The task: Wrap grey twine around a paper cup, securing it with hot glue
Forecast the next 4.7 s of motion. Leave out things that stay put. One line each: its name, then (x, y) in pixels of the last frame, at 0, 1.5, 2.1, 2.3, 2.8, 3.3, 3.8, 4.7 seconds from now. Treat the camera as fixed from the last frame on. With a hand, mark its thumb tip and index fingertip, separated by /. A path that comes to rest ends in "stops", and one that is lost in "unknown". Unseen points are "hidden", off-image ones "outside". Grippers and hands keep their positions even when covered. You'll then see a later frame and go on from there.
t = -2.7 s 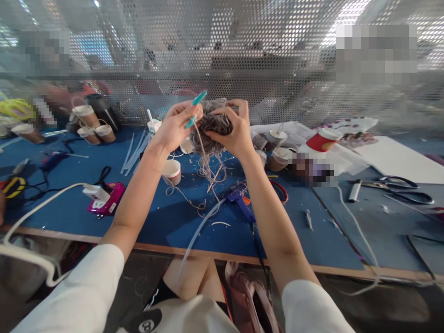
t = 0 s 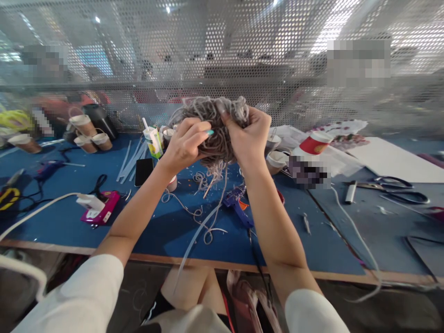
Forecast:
grey twine bundle: (214, 128) (213, 137) (225, 120) (221, 125) (229, 133) (223, 134) (214, 138) (206, 136)
left hand: (216, 148)/(206, 137) (221, 150)/(218, 112) (222, 144)/(198, 108) (220, 147)/(212, 109) (223, 163)/(236, 122) (213, 174)/(234, 133) (210, 141)/(195, 84) (206, 133)/(196, 119)
right hand: (215, 110)/(227, 124) (214, 118)/(227, 128) (232, 100)/(231, 111) (219, 111)/(230, 122) (245, 102)/(260, 115) (255, 93)/(260, 114) (233, 96)/(244, 115) (205, 138)/(214, 118)

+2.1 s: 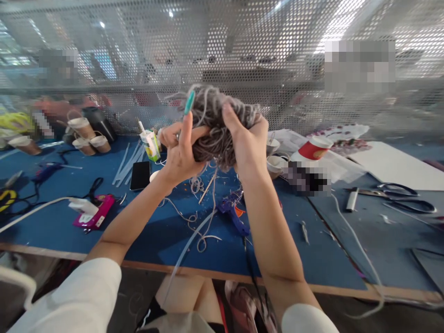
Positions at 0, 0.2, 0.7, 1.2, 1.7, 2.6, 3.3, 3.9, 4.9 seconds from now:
grey twine bundle: (216, 125) (213, 130) (221, 138) (214, 139) (206, 143) (199, 141) (203, 144) (175, 132) (196, 144)
left hand: (215, 149)/(185, 113) (213, 151)/(203, 114) (216, 168)/(227, 127) (202, 181)/(221, 141) (200, 147)/(183, 89) (199, 138)/(189, 124) (176, 135)/(163, 110) (158, 117)/(152, 121) (189, 153)/(190, 123)
right hand: (222, 106)/(223, 116) (211, 116)/(222, 127) (239, 106)/(253, 120) (248, 98)/(254, 119) (223, 101)/(236, 120) (198, 143)/(207, 123) (223, 138)/(236, 117) (220, 111)/(221, 120) (220, 119)/(225, 131)

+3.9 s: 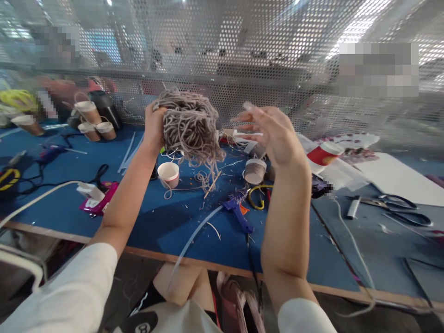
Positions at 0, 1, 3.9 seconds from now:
grey twine bundle: (189, 125) (206, 139) (208, 148)
left hand: (173, 108)/(167, 111) (199, 148)/(202, 116) (213, 119)/(206, 135)
right hand: (243, 107)/(241, 117) (238, 115)/(242, 128) unknown

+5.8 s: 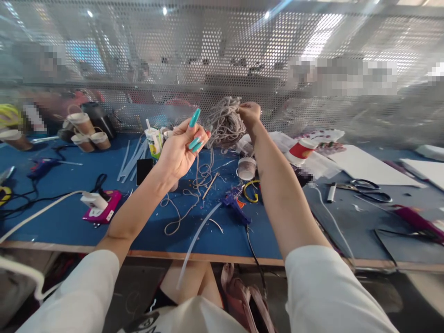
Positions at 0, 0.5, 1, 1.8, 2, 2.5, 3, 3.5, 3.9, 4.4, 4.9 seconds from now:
grey twine bundle: (226, 122) (208, 150) (194, 165) (207, 129) (202, 127) (204, 125) (200, 121) (207, 126) (210, 130) (207, 129) (208, 136)
left hand: (197, 123)/(193, 137) (177, 112)/(179, 117) (189, 113)/(186, 127) (187, 134)/(184, 122) (200, 125)/(196, 116) (191, 123)/(189, 129) (207, 122)/(191, 115) (199, 122)/(197, 120) (197, 132)/(203, 128) (191, 120)/(187, 129) (190, 112)/(178, 110)
right hand: (232, 107)/(239, 108) (225, 125)/(224, 127) (195, 170)/(195, 150) (209, 138)/(215, 112) (209, 134)/(215, 110) (210, 133)/(214, 129) (205, 134)/(203, 125) (214, 128)/(208, 135) (210, 141)/(213, 140) (219, 138)/(216, 130) (219, 134)/(219, 126)

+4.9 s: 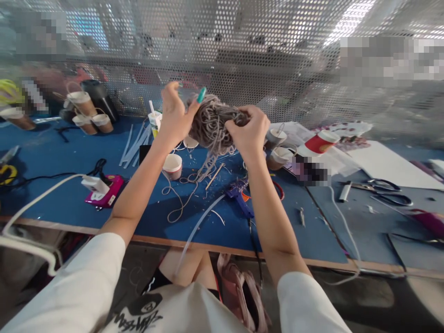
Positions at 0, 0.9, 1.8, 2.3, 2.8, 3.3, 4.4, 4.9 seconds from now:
grey twine bundle: (216, 123) (229, 107) (227, 141) (219, 146) stops
paper cup partly wrapped in twine: (172, 166) (172, 166) (172, 166) (172, 166) (163, 170) (178, 165) (191, 172) (193, 180)
left hand: (198, 93)/(184, 90) (201, 111)/(201, 124) (204, 114)/(200, 123) (196, 130)/(195, 118) (174, 162)/(174, 157) (180, 142)/(185, 153) (190, 197)/(186, 156) (185, 178)/(182, 179)
right hand: (229, 120)/(229, 111) (239, 105)/(243, 98) (226, 134)/(231, 133) (217, 129)/(214, 138) (219, 117)/(226, 120) (183, 179)/(186, 153) (189, 178)/(202, 165) (189, 182)/(201, 171)

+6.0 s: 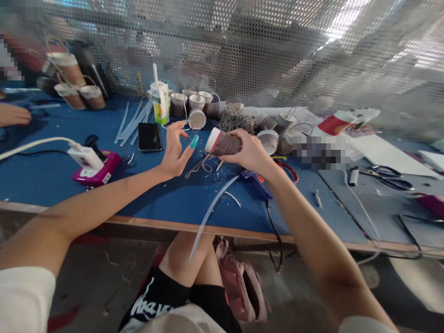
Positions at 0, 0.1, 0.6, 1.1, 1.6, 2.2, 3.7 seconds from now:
paper cup partly wrapped in twine: (223, 143) (219, 143) (210, 137) (210, 146) (200, 147) (202, 152) (201, 144)
blue hot glue gun: (255, 183) (255, 183) (255, 183) (255, 183) (254, 178) (253, 173) (244, 160)
left hand: (192, 147)/(189, 137) (197, 153)/(191, 129) (203, 158)/(195, 120) (204, 162)/(202, 130) (205, 162)/(199, 127) (205, 171)/(202, 135) (205, 159)/(197, 129)
right hand: (218, 157)/(224, 138) (220, 157)/(219, 133) (215, 149)/(211, 116) (212, 153)/(206, 118) (225, 151)/(227, 129) (251, 182)/(259, 173) (230, 165)/(235, 167)

